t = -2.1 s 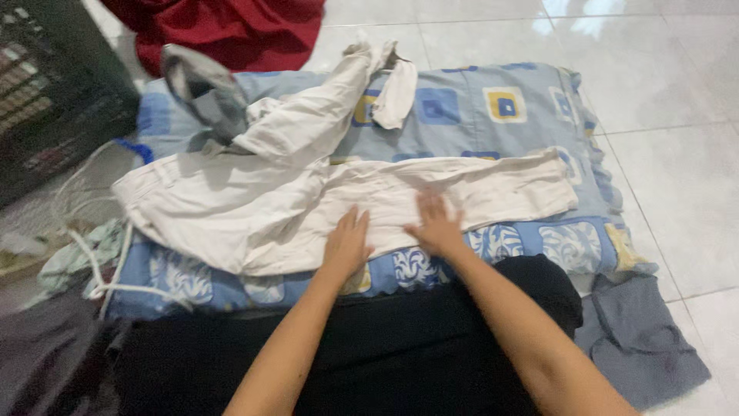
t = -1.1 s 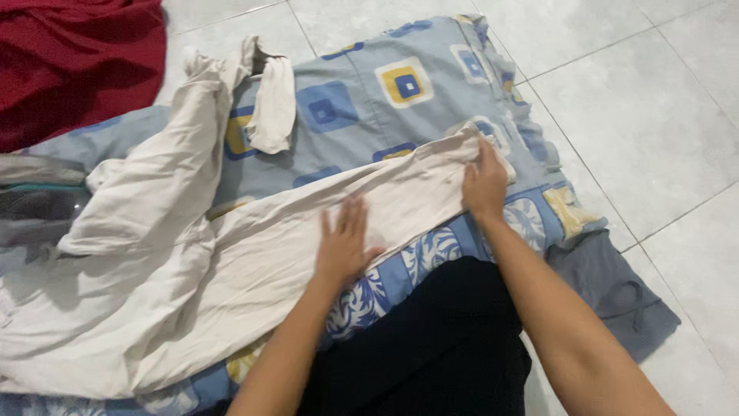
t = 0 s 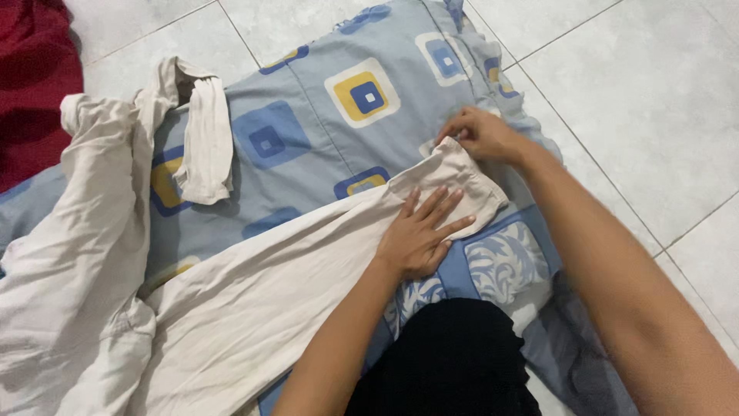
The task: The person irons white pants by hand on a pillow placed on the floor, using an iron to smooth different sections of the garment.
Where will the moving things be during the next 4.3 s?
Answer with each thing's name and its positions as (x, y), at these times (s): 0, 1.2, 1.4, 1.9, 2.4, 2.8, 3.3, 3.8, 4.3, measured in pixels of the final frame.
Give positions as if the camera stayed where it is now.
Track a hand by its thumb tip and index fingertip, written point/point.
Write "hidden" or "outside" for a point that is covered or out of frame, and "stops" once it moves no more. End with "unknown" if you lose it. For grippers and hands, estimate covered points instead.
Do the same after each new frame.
left hand: (447, 245)/(472, 217) (443, 229)/(459, 210) (371, 181)/(366, 164) (337, 171)/(330, 174) (347, 164)/(339, 167) (350, 173)/(345, 170) (405, 225)/(375, 183) (462, 241)/(435, 187) (423, 238)/(418, 199)
right hand: (457, 140)/(450, 131) (453, 111)/(456, 104) (460, 98)/(469, 112) (436, 124)/(448, 131) (457, 102)/(459, 126) (440, 117)/(451, 129) (390, 194)/(393, 154) (497, 195)/(503, 197) (493, 185)/(491, 173)

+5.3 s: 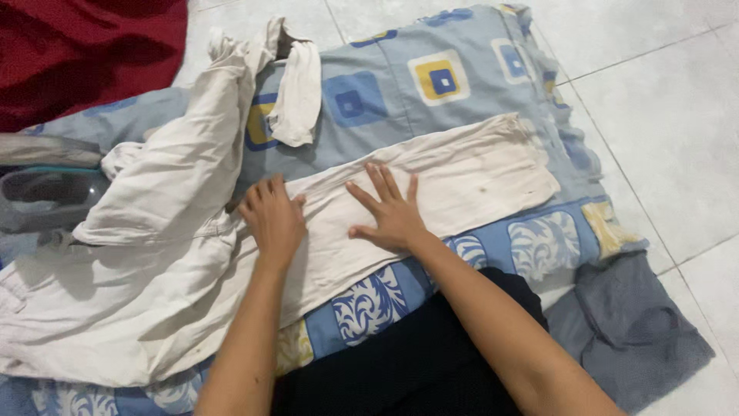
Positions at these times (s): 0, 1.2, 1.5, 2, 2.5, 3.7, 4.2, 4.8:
white pants: (231, 248) (248, 226) stops
grey electric iron: (46, 191) (46, 191) (46, 191) outside outside (386, 178) (382, 200) (390, 194)
left hand: (305, 201)/(285, 179) (344, 295)/(339, 259) (286, 358)/(275, 316) (132, 333)/(147, 326) (106, 334)/(128, 317) (374, 376)/(366, 368) (228, 331)/(219, 332) (180, 327)/(159, 326)
right hand: (349, 234)/(349, 184) (349, 203)/(369, 170) (199, 170)/(228, 136) outside/(25, 135) outside (402, 176)/(397, 187) (344, 237)/(401, 226) (255, 323)/(246, 315)

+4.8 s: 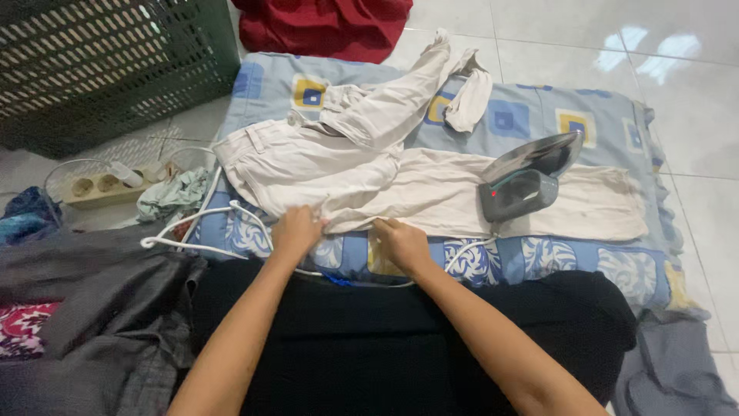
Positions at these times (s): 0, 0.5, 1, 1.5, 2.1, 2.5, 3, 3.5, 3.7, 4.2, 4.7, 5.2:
white pants: (393, 179) (391, 180) (388, 176) (385, 179) (401, 184) (367, 157) (327, 163) (357, 184) (350, 177) (349, 181) (349, 177) (348, 174)
left hand: (325, 222)/(307, 218) (293, 213)/(270, 205) (291, 214)/(266, 220) (268, 195)/(270, 188) (319, 186)/(323, 178) (241, 135)/(240, 128) (348, 206)/(344, 193) (349, 249)/(353, 243) (361, 218)/(355, 212) (344, 151)/(332, 148) (342, 155)/(336, 147) (343, 162)/(328, 145)
right hand: (380, 237)/(375, 230) (378, 236)/(376, 230) (378, 243)/(385, 238) (393, 160)/(397, 164) (403, 121)/(398, 135) (351, 64)/(356, 55) (381, 183)/(378, 156) (429, 241)/(430, 239) (418, 230)/(421, 231) (413, 201)/(409, 180) (411, 152)/(409, 142) (425, 149)/(426, 151)

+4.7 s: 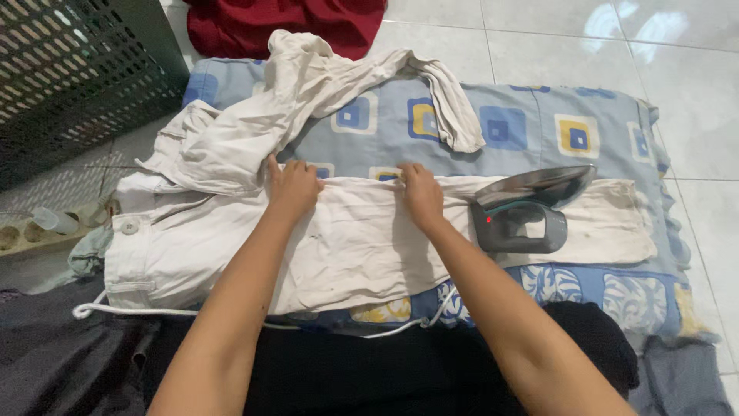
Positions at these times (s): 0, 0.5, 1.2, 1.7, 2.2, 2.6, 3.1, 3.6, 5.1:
grey electric iron: (527, 214) (527, 214) (527, 214) (547, 184) (497, 251) (525, 234) (560, 217) (592, 229) (594, 212)
left hand: (321, 183)/(314, 173) (323, 191)/(305, 171) (397, 234)/(401, 203) (416, 283)/(412, 249) (397, 284)/(398, 277) (442, 238)/(442, 225) (447, 209)/(430, 178) (511, 226)/(508, 195) (464, 218)/(458, 183)
right hand: (400, 178)/(398, 166) (416, 170)/(416, 171) (436, 246)/(446, 239) (522, 193)/(539, 181) (498, 240)/(507, 223) (543, 227)/(550, 214) (579, 209)/(591, 196) (610, 230)/(617, 218) (604, 215)/(612, 200)

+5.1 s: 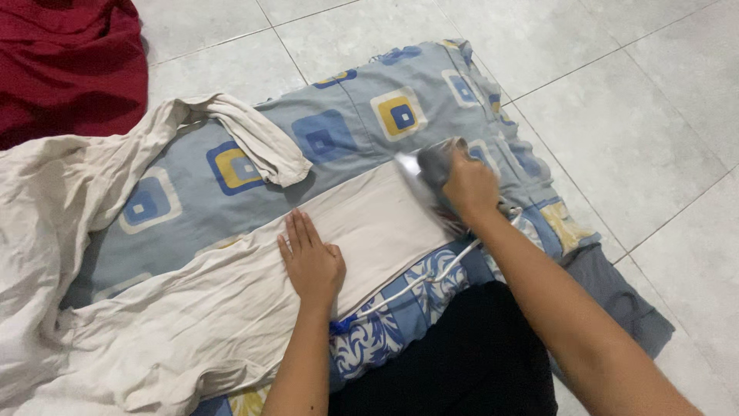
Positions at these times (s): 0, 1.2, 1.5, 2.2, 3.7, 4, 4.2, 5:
grey electric iron: (441, 183) (449, 184) (432, 230) (423, 221) (410, 265) (403, 249) (398, 252) (364, 225)
left hand: (326, 245)/(302, 213) (399, 304)/(383, 280) (379, 307)/(379, 293) (385, 289)/(387, 283) (319, 333)/(319, 327) (343, 326)/(341, 320) (340, 317)/(339, 313) (233, 281)/(218, 249)
right hand: (453, 177)/(454, 158) (460, 178)/(462, 167) (451, 222)/(445, 209) (440, 210)/(435, 197) (426, 253)/(421, 242) (412, 242)/(411, 232) (410, 243)/(408, 234) (375, 217)/(365, 205)

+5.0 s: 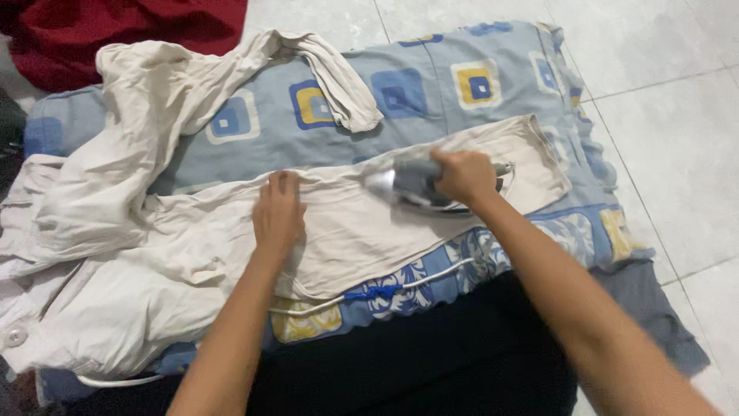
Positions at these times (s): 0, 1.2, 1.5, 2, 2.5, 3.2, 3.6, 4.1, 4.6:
white pants: (225, 225) (233, 219) (227, 218) (229, 221) (225, 231) (219, 214) (225, 220) (213, 214) (213, 214)
grey electric iron: (425, 185) (326, 187) (293, 188) (248, 185) (219, 192) (336, 187) (400, 189) (423, 183) (443, 182)
left hand: (300, 207)/(293, 175) (163, 183)/(156, 179) (164, 183)/(155, 180) (141, 178)/(137, 170) (134, 216)/(112, 192) (246, 188)/(236, 166) (247, 176)/(246, 184) (326, 181)/(324, 163) (337, 176)/(329, 171)
right hand: (438, 179)/(431, 165) (340, 176)/(330, 159) (308, 177)/(297, 160) (256, 176)/(243, 159) (222, 174)/(217, 166) (344, 164)/(340, 150) (417, 177)/(411, 159) (440, 170)/(437, 156) (462, 167)/(462, 159)

